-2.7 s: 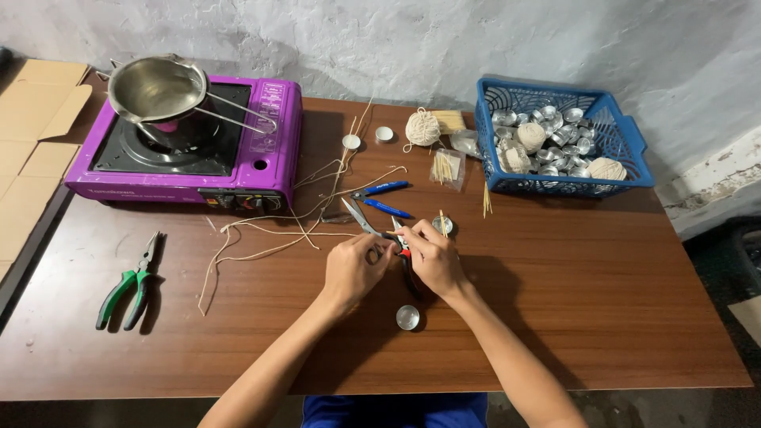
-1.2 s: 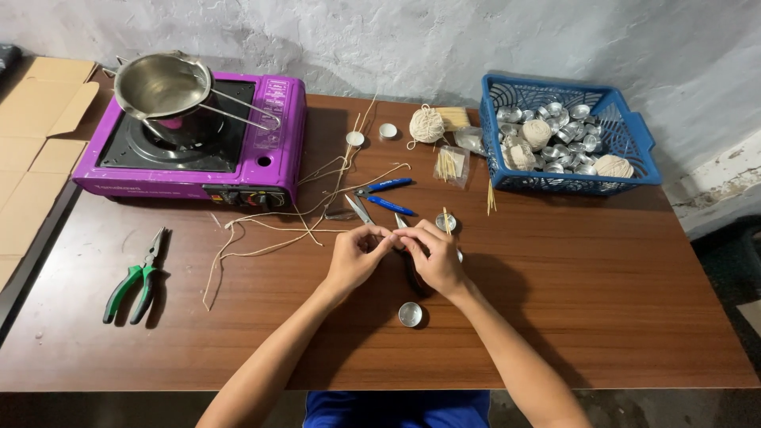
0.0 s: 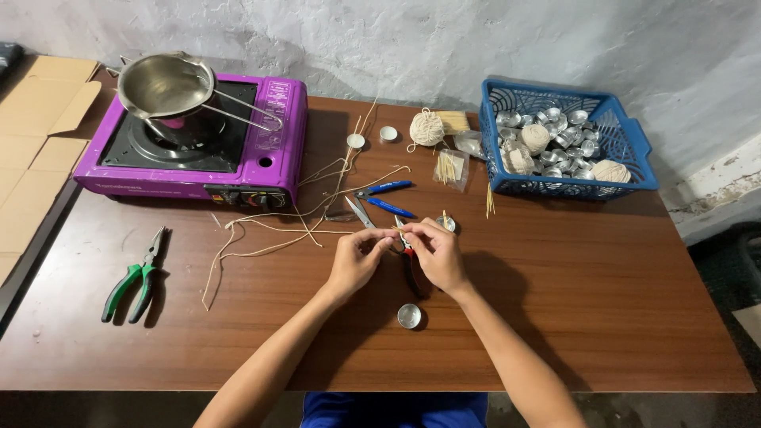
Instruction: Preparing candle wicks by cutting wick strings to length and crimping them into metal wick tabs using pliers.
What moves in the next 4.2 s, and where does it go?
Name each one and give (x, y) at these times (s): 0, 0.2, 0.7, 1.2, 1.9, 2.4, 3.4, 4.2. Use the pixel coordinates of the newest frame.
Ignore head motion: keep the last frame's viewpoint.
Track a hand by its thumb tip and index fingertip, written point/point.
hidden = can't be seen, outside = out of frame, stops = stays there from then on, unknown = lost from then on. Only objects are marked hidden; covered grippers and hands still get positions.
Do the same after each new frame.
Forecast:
red and black needle-nose pliers: (408, 253) (408, 253) (408, 253) (408, 253) (408, 253) (408, 253) (413, 253) (426, 241)
left hand: (396, 239)/(399, 232) (395, 240)/(394, 235) (400, 238)/(398, 235) (398, 236)/(395, 234) (393, 236)/(389, 234) (390, 236)/(387, 238) (377, 223)/(380, 216) (383, 226)/(376, 216)
right hand: (405, 234)/(399, 231) (400, 237)/(395, 232) (401, 238)/(395, 234) (401, 238)/(392, 232) (401, 237)/(394, 232) (400, 240)/(393, 236) (397, 281)/(426, 266) (423, 254)/(432, 259)

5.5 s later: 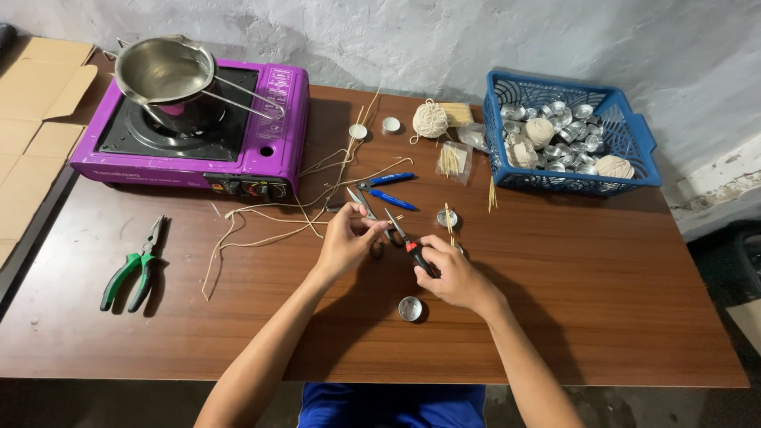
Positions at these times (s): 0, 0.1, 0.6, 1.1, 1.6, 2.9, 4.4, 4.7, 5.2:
left hand: (388, 225)/(371, 216) (388, 224)/(371, 215) (388, 219)/(371, 212) (393, 220)/(392, 214) stops
right hand: (413, 272)/(433, 274) (413, 273)/(433, 274) (404, 257)/(418, 237) (405, 248)/(414, 261) stops

